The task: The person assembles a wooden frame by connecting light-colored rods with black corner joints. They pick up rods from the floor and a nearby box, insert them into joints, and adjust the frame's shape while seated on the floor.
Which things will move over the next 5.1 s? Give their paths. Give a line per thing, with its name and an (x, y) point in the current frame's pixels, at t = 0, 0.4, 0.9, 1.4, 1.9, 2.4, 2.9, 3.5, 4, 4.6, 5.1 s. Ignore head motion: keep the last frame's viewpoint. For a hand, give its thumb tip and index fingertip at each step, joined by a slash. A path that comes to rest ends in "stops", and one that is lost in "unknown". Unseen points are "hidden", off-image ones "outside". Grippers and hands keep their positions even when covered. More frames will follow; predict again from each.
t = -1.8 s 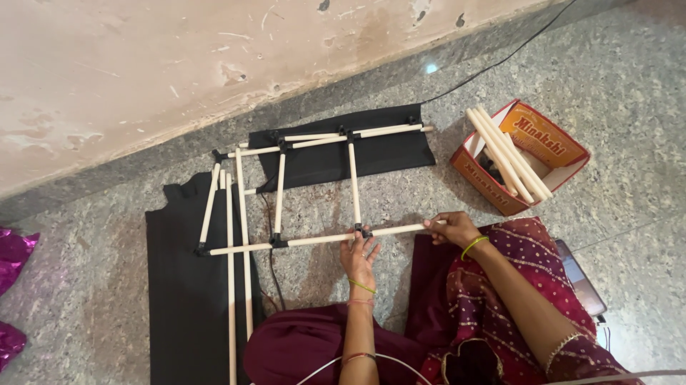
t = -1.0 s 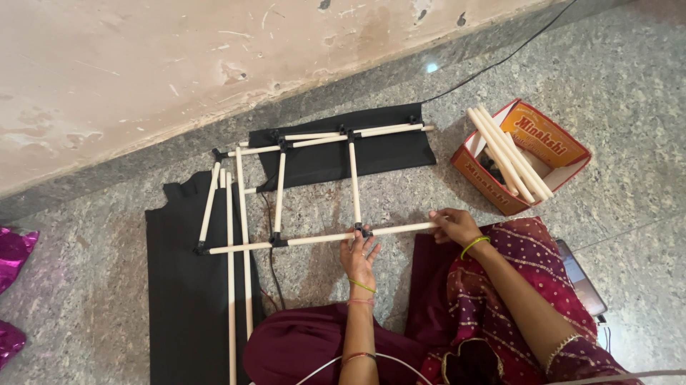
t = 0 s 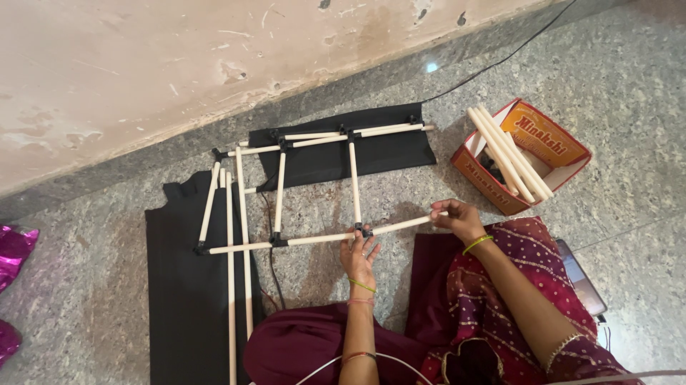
short cream rod: (409, 224) (408, 228) (409, 224) (409, 222) (408, 226) (409, 222) (409, 222) (409, 224) (410, 220) (415, 212) (474, 162)
right hand: (434, 216)/(433, 209) (434, 214)/(435, 224) (433, 216)/(431, 215) (435, 215)/(433, 210) (437, 212)/(435, 223) (437, 212)/(433, 211) (437, 214)/(435, 207) (437, 214)/(434, 218) (437, 215)/(435, 207) (443, 209)/(441, 200) (503, 177)/(505, 172)

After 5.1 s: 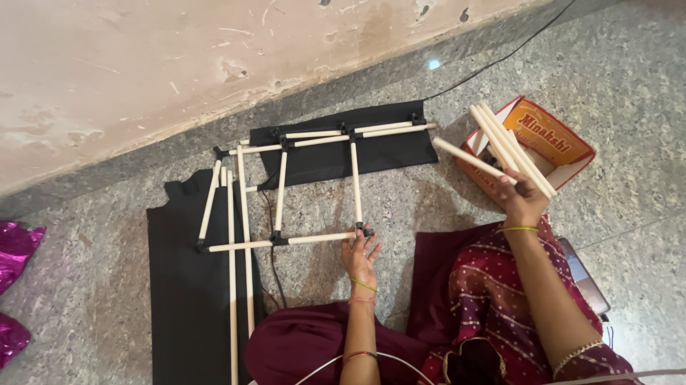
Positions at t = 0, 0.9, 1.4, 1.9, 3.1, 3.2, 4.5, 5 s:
ladder-shaped rod frame with black joints: (281, 191) (281, 192) (281, 192) (280, 194) (276, 196) (282, 194) (314, 196) (320, 193)
short cream rod: (475, 161) (497, 156) (495, 156) stops
left hand: (360, 232)/(355, 227) (358, 231)/(354, 227) (358, 231)/(355, 227) (357, 231)/(355, 231) (336, 245)/(331, 240) (351, 237)/(348, 234) (411, 243)/(404, 235) (347, 231)/(345, 227)
right hand: (504, 177)/(506, 172) (521, 180)/(525, 172) (520, 179)/(522, 171) (508, 181)/(511, 173) (478, 188)/(479, 182) (474, 189)/(474, 184) (414, 232)/(408, 231) (423, 220)/(419, 223)

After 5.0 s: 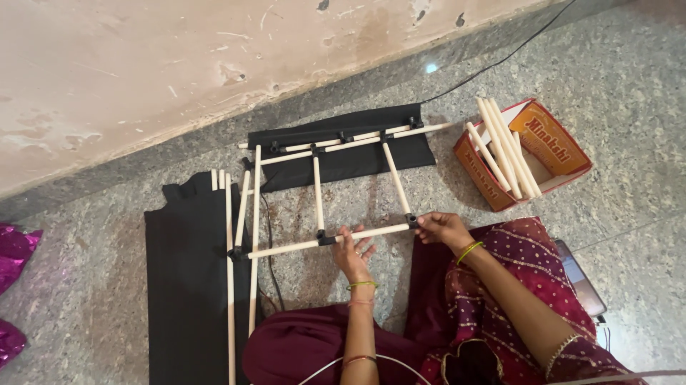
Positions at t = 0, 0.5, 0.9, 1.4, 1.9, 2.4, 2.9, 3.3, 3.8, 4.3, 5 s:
ladder-shaped rod frame with black joints: (318, 194) (322, 196) (321, 197) (323, 196) (331, 194) (328, 192) (326, 193) (332, 194) (329, 193) (333, 192) (328, 189)
left hand: (346, 232)/(344, 228) (355, 233)/(356, 229) (349, 234)/(342, 232) (322, 246)/(325, 239) (337, 236)/(333, 231) (337, 238)/(332, 231) (331, 236)/(327, 234) (342, 237)/(335, 230) (336, 236)/(335, 235) stops
right hand: (421, 221)/(417, 223) (423, 218)/(418, 215) (416, 222)/(411, 221) (422, 225)/(419, 217) (430, 210)/(423, 208) (430, 212)/(423, 210) (424, 223)/(419, 215) (421, 212)/(419, 214) (418, 219)/(414, 213) (422, 219)/(420, 213) (420, 222)/(419, 208)

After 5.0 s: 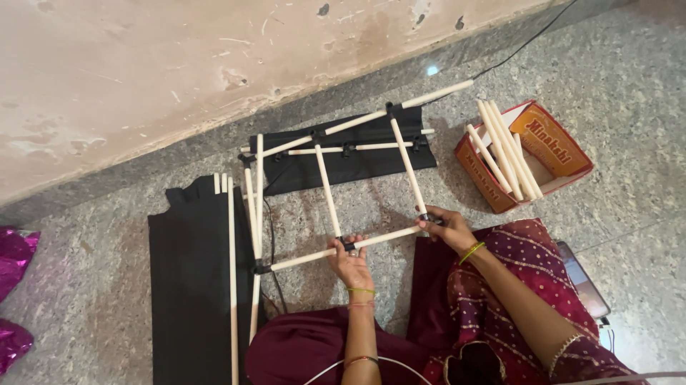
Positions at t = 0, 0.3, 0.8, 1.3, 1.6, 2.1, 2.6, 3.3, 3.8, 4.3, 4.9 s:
ladder-shaped rod frame with black joints: (328, 191) (324, 188) (322, 199) (309, 205) (303, 206) (294, 209) (294, 211) (292, 208) (284, 189) (278, 203) (280, 182)
left hand: (335, 241)/(335, 239) (334, 242)/(334, 238) (344, 238)/(335, 237) (360, 236)/(342, 232) (361, 247)/(357, 234) (326, 254)/(331, 244) (319, 262)/(322, 257) (303, 267)/(300, 264) (303, 263)/(297, 259) (321, 258)/(301, 271) (346, 242)/(328, 235)
right hand: (420, 224)/(419, 210) (420, 224)/(417, 208) (419, 226)/(411, 217) (405, 243)/(397, 231) (402, 248)/(392, 238) (438, 216)/(440, 190) (444, 221)/(444, 198) (443, 206)/(447, 205) (449, 198)/(456, 196) (447, 201)/(452, 195) (468, 198)/(476, 196)

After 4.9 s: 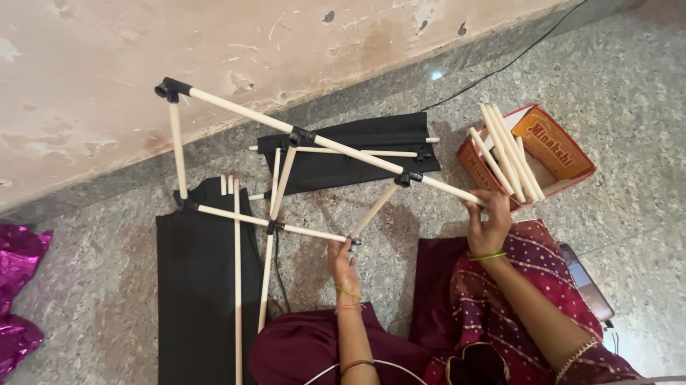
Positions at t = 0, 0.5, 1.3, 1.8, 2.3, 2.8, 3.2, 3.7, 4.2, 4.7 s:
ladder-shaped rod frame with black joints: (283, 184) (277, 190) (257, 207) (254, 212) (265, 205) (262, 231) (274, 235) (289, 232) stops
left hand: (348, 243)/(331, 236) (357, 236)/(342, 224) (342, 221)/(334, 209) (337, 184)/(340, 175) (341, 193)/(351, 189) (367, 224)/(356, 203) (361, 240)/(360, 217) (369, 249)/(365, 229) stops
right hand: (467, 199)/(475, 196) (460, 201)/(468, 195) (432, 202)/(434, 192) (433, 211)/(432, 197) (392, 223)/(393, 219) (390, 214)/(391, 212) (402, 233)/(396, 238) (427, 230)/(426, 229) (427, 225)/(424, 217) (426, 219)/(425, 209)

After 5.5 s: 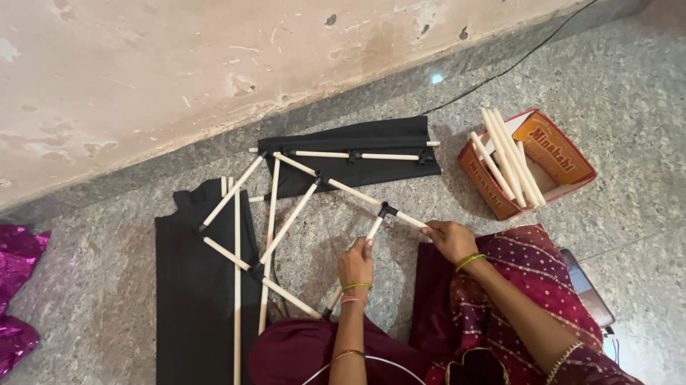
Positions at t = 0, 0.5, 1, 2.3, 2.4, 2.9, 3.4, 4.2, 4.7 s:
left hand: (370, 240)/(368, 242) (371, 236)/(370, 234) (370, 236)/(370, 234) (368, 241)/(368, 234) (369, 239)/(368, 230) (373, 236)/(380, 229) (372, 235)/(380, 230) (366, 239)/(364, 241) (370, 237)/(370, 235)
right hand: (424, 231)/(425, 227) (426, 227)/(428, 219) (426, 225)/(428, 215) (426, 234)/(420, 225) (427, 233)/(423, 224) (434, 224)/(431, 215) (432, 224)/(429, 218) (418, 240)/(416, 238) (427, 232)/(423, 224)

